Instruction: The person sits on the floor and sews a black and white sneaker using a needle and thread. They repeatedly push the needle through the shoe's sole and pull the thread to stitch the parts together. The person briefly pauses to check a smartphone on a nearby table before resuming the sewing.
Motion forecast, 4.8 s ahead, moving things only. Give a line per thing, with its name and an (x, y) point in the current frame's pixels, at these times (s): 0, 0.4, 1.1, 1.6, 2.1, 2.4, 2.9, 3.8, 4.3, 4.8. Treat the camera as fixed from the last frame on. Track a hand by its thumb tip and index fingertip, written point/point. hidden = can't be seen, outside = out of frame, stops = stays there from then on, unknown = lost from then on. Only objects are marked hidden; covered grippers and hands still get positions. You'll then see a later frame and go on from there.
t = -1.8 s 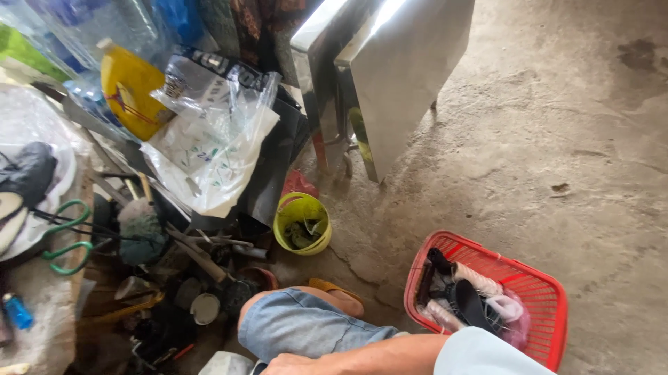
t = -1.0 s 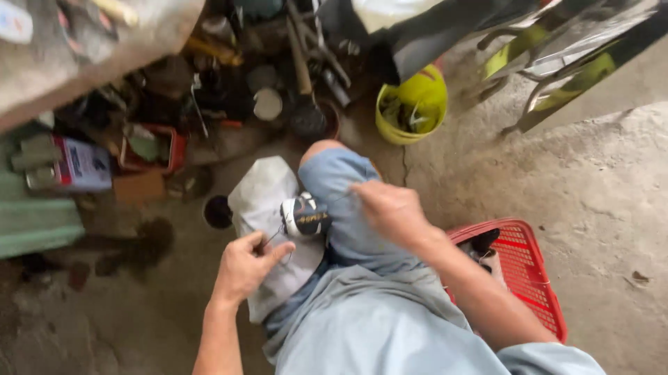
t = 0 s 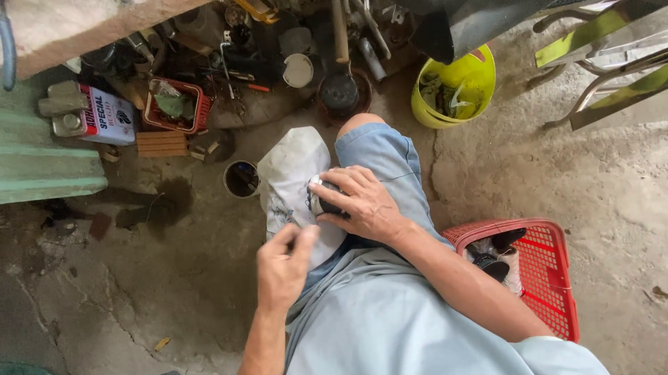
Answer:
black and white sneaker: (328, 195) (330, 199) (341, 195) (341, 195) (325, 202) (330, 201) (331, 197) (328, 193) stops
stitching awl needle: (291, 245) (252, 303) (286, 283) (300, 228) (296, 240) (296, 232) (305, 230) (298, 221) (295, 218) (284, 231)
black sewing thread: (284, 215) (297, 236) (319, 224) (314, 202) (287, 212) (295, 222) (312, 207) (307, 208) (305, 208) (308, 204)
left hand: (309, 232)/(301, 259) (270, 279)/(252, 318) (319, 272)/(314, 279) (323, 214)/(317, 231) (309, 221)/(305, 246) (304, 221)/(300, 237) (306, 208)/(318, 202) (304, 213)/(324, 214) (306, 211)/(300, 202) (306, 212)/(309, 202)
right hand: (317, 216)/(312, 185) (321, 217)/(319, 181) (407, 173)/(425, 190) (434, 183)/(440, 166) (313, 218)/(311, 183) (319, 221)/(317, 185) (321, 217)/(317, 182) stops

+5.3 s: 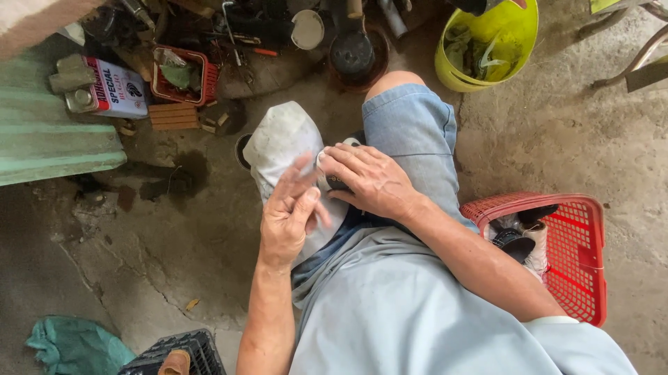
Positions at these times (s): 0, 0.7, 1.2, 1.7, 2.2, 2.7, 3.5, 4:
stitching awl needle: (281, 208) (275, 196) (288, 201) (301, 193) (301, 187) hidden hidden (330, 196)
black sewing thread: (311, 192) (309, 198) (311, 186) (312, 202) (308, 181) (294, 201) (322, 184) (399, 180)
left hand: (312, 191)/(310, 159) (295, 173)/(287, 158) (320, 188)/(314, 169) (309, 189)/(301, 175) (296, 196)/(283, 162) (200, 229)/(183, 207) (315, 193)/(327, 204) (358, 190)/(328, 202)
right hand: (329, 194)/(319, 157) (328, 191)/(321, 156) (327, 192)/(320, 157) (327, 192)/(320, 157) (327, 196)/(323, 157) (379, 198)/(390, 190) (463, 141)/(457, 167) (459, 129)/(454, 154)

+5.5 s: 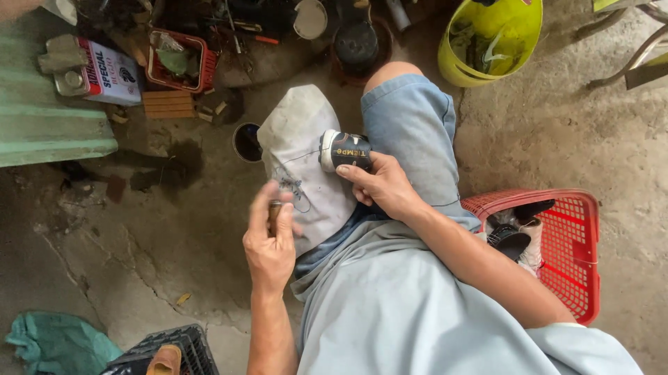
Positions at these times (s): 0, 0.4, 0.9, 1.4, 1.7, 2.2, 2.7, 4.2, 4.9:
stitching awl needle: (276, 211) (304, 196) outside outside outside outside (289, 196) (324, 162) (328, 154)
left hand: (286, 207)/(273, 184) (309, 196)/(310, 176) (160, 13)/outside outside outside outside (287, 207)/(293, 186) (301, 180)/(323, 164) (309, 173)/(328, 159)
right hand: (340, 169)/(344, 171) (341, 168)/(354, 183) (339, 169)/(350, 175) (336, 167)/(341, 173) (338, 166)/(341, 173) (340, 170)/(343, 178) (346, 169)/(349, 174) (339, 169)/(335, 155) (339, 166)/(332, 156)

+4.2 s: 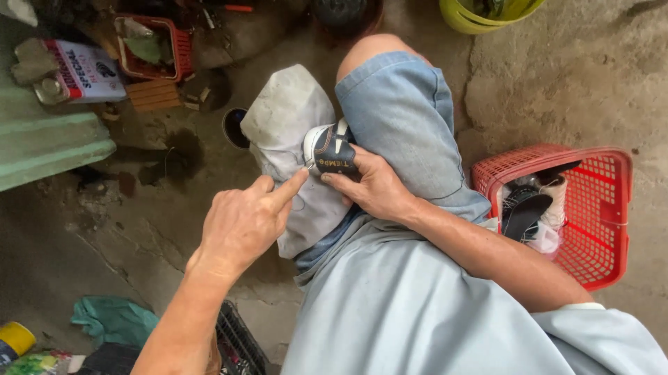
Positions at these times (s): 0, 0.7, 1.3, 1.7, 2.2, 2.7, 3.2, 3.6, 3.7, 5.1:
black and white sneaker: (331, 150) (331, 145) (332, 148) (325, 152) (293, 180) (290, 183) (289, 204) (292, 169) (291, 177) (320, 143)
stitching awl needle: (306, 172) (311, 159) (312, 166) (287, 179) (234, 203) (229, 199) (247, 191) (246, 185) (248, 186) (261, 159)
left hand: (282, 195)/(305, 174) (292, 183)/(311, 164) (293, 185)/(312, 167) (275, 190)/(280, 179) (229, 213)/(231, 209) (227, 209)/(233, 207) (239, 200)/(245, 198) (243, 196)/(243, 201) (245, 196)/(245, 200) (290, 169)/(227, 174)
right hand: (323, 177)/(318, 160) (325, 169)/(317, 157) (321, 171)/(315, 159) (324, 190)/(316, 178) (445, 145)/(446, 133) (380, 196)/(375, 193) (323, 215)/(315, 208) (300, 178)/(291, 178) (291, 184)/(280, 185) (334, 158)/(323, 156)

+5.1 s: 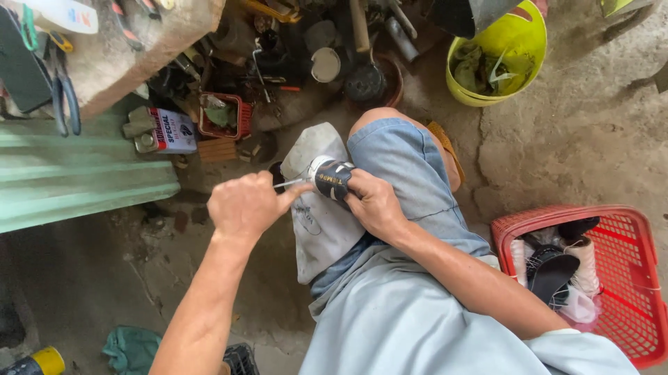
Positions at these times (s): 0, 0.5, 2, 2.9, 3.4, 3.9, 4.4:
stitching awl needle: (287, 184) (285, 207) (229, 269) (312, 172) (246, 251) hidden hidden
black sewing thread: (307, 219) (308, 215) (287, 206) (395, 177) (302, 215) (303, 214) (392, 181)
left hand: (307, 192)/(261, 195) (319, 209)/(286, 216) (245, 246)/(246, 277) (309, 175)/(317, 155) (263, 247)/(266, 257) (274, 214)/(267, 209) (323, 209)/(333, 200)
right hand: (345, 191)/(336, 188) (432, 175)/(427, 170) (344, 208)/(343, 165) (473, 186)/(477, 177) (378, 190)/(374, 177) (434, 185)/(445, 189) (427, 148)/(426, 165)

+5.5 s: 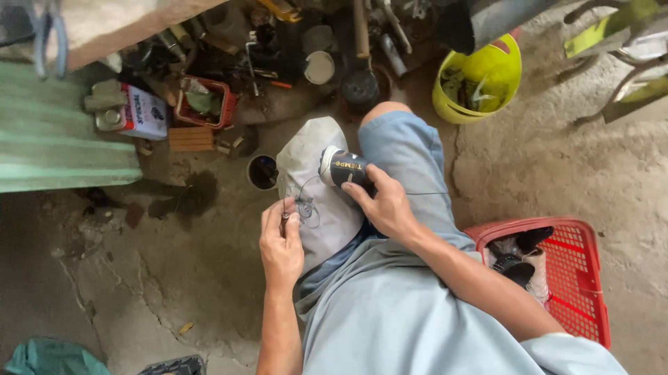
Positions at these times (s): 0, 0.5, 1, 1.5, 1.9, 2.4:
black and white sneaker: (345, 169) (344, 164) (348, 150) (345, 148) (349, 147) (352, 158)
stitching awl needle: (285, 216) (312, 187) (322, 159) (324, 154) (331, 149) (332, 157)
left hand: (294, 216)/(291, 199) (304, 205)/(311, 187) (308, 176)/(320, 165) (302, 166)/(319, 161) (309, 154)/(327, 153) (316, 163)/(330, 161)
right hand: (348, 185)/(360, 182) (335, 177)/(338, 168) (337, 163)/(338, 160) (337, 166)/(335, 161) (340, 164)/(337, 162) (350, 176)/(348, 172)

